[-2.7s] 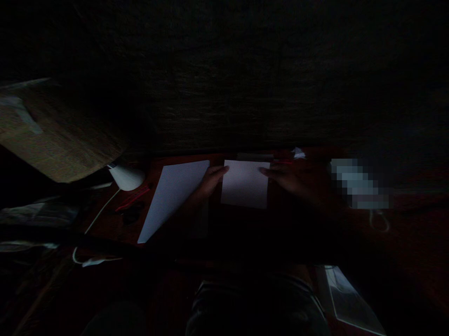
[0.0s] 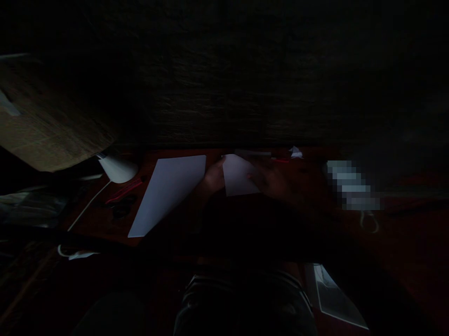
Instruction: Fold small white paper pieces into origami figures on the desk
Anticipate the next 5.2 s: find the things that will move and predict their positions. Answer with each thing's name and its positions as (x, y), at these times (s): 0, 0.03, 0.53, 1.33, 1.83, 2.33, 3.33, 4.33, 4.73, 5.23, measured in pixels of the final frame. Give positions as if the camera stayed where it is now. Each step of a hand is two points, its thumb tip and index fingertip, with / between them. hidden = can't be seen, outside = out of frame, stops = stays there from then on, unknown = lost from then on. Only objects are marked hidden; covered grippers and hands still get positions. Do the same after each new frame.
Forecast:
small white paper square: (240, 176) (240, 176) (235, 177) (254, 162) (251, 167) (252, 176) (254, 163) (254, 175) stops
right hand: (245, 175)/(239, 159) (243, 177)/(237, 160) (240, 185)/(231, 175) (261, 159)/(261, 157) (261, 163)/(260, 161) (263, 166)/(262, 164) (268, 157)/(265, 155) (266, 168)/(258, 167) (260, 175)/(255, 170) (260, 176)/(254, 169)

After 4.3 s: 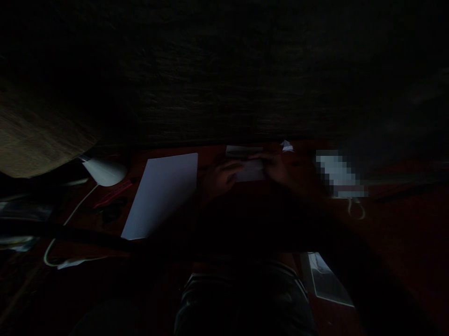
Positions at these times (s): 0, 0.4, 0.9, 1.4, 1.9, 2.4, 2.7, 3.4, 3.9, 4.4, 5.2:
left hand: (238, 179)/(248, 170) (234, 176)/(246, 175) (231, 173)/(238, 168) (231, 174)/(237, 166) (232, 174)/(236, 167) (230, 176)/(245, 175) stops
right hand: (258, 163)/(250, 162) (252, 170)/(248, 166) (252, 171)/(246, 165) (252, 175)/(244, 164) (251, 175)/(245, 165) (251, 173)/(245, 165) (252, 174)/(245, 166) (253, 176)/(245, 166) stops

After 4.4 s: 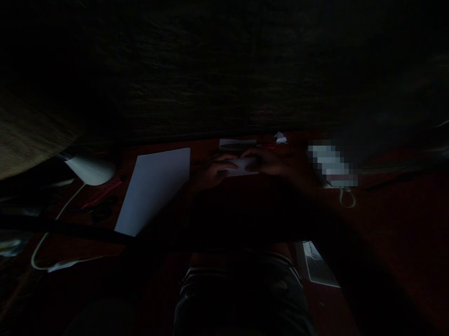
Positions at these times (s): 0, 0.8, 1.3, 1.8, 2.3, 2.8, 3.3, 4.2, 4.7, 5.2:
left hand: (227, 172)/(239, 170) (227, 172)/(239, 171) (226, 172)/(240, 171) (226, 173)/(240, 172) (226, 173)/(240, 172) (221, 168)/(236, 170) (221, 169)/(236, 169) (222, 172)/(224, 154) (222, 171)/(226, 159) (221, 171)/(227, 159)

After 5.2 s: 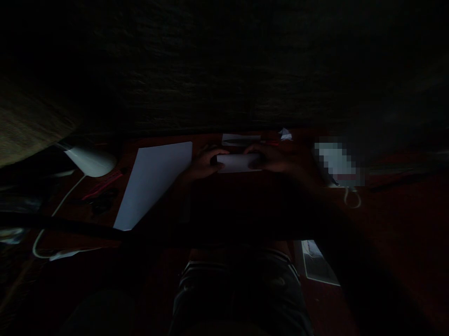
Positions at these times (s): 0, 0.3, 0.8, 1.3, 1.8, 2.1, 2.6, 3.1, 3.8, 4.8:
left hand: (223, 166)/(229, 154) (224, 166)/(229, 155) (223, 166)/(230, 155) (223, 167)/(229, 155) (223, 167)/(229, 155) (223, 167)/(230, 155) (221, 167)/(234, 168) stops

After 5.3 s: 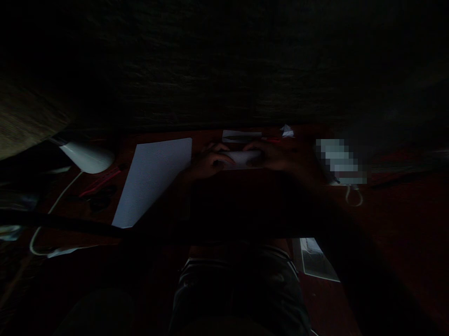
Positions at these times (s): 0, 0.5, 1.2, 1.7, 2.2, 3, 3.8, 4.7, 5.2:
left hand: (223, 165)/(234, 165) (223, 165)/(235, 165) (234, 168)/(234, 172) stops

